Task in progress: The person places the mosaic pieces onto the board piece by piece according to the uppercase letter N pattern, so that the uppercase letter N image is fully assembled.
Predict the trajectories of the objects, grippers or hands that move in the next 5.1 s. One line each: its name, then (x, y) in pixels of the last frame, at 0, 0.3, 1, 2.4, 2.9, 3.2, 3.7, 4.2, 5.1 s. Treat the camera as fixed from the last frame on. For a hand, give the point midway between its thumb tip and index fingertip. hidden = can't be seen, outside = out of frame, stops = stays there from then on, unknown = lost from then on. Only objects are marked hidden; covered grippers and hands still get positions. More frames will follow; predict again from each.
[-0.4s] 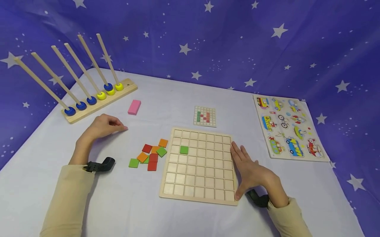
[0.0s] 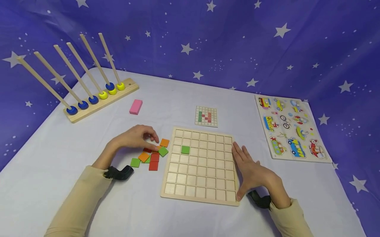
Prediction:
green square tile: (163, 152) (162, 150) (183, 158) stops
green square tile: (147, 161) (147, 161) (147, 161) (147, 161) (147, 161) (148, 159) (144, 163) (151, 157) (152, 131)
left hand: (154, 146) (159, 149) (186, 157) (183, 155) (154, 141) (149, 155) (144, 158) (147, 154) (152, 134)

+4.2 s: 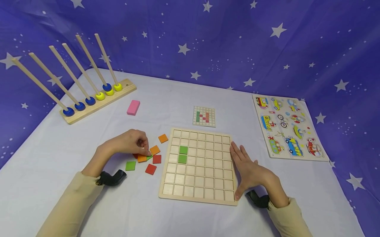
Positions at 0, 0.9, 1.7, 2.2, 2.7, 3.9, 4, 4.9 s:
green square tile: (148, 157) (150, 131) (182, 169) stops
green square tile: (131, 166) (131, 166) (131, 166) (131, 166) hidden (147, 143) (154, 150) (180, 179)
left hand: (145, 154) (150, 134) (180, 169) (179, 171) (169, 163) (147, 148) (154, 150) (180, 180)

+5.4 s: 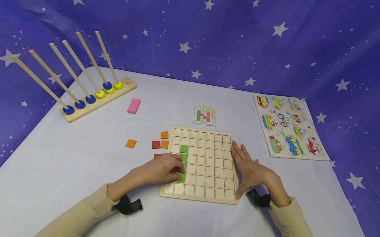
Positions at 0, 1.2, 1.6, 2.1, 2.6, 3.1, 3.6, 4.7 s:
red square tile: (156, 145) (157, 140) (161, 134) (189, 153) (193, 160) stops
red square tile: (157, 156) (157, 156) (157, 156) (157, 156) (157, 156) (157, 156) (157, 156) (160, 138)
left hand: (181, 179) (153, 142) (157, 133) (185, 154) (192, 160) (191, 160) (176, 149) (162, 144)

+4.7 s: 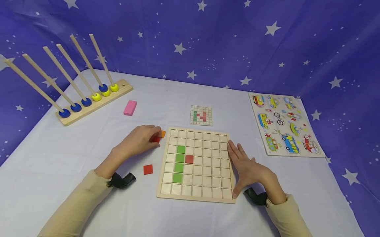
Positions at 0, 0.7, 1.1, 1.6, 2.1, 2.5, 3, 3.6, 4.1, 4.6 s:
red square tile: (156, 139) (193, 159) (200, 170) stops
red square tile: (148, 169) (148, 169) (148, 169) (148, 169) (148, 169) (148, 169) (149, 169) (163, 146) (202, 168) (208, 181)
left hand: (158, 145) (193, 160) (201, 172) (200, 170) (199, 169) (189, 160) (147, 170) (162, 149) (201, 168) (207, 182)

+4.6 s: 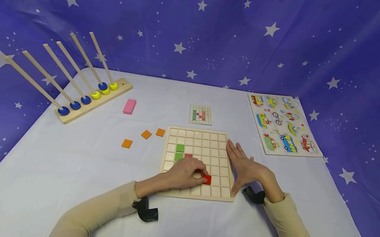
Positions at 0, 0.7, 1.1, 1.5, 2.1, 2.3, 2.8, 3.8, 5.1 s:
orange square tile: (160, 132) (160, 132) (160, 132) (157, 130) (153, 126) (154, 126) (154, 123) (155, 120) (206, 163)
left hand: (206, 180) (207, 179) (208, 179) (172, 126) (149, 125) (151, 127) (152, 124) (151, 118) (206, 163)

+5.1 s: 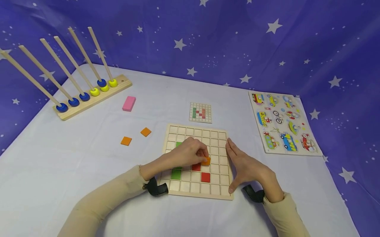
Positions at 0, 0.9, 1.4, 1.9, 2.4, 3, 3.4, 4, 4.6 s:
orange square tile: (145, 132) (145, 132) (145, 132) (150, 133) (161, 134) (188, 132) (208, 149) (208, 158) (208, 158)
left hand: (206, 161) (190, 144) (129, 126) (142, 135) (158, 133) (187, 133) (207, 150) (207, 159) (208, 157)

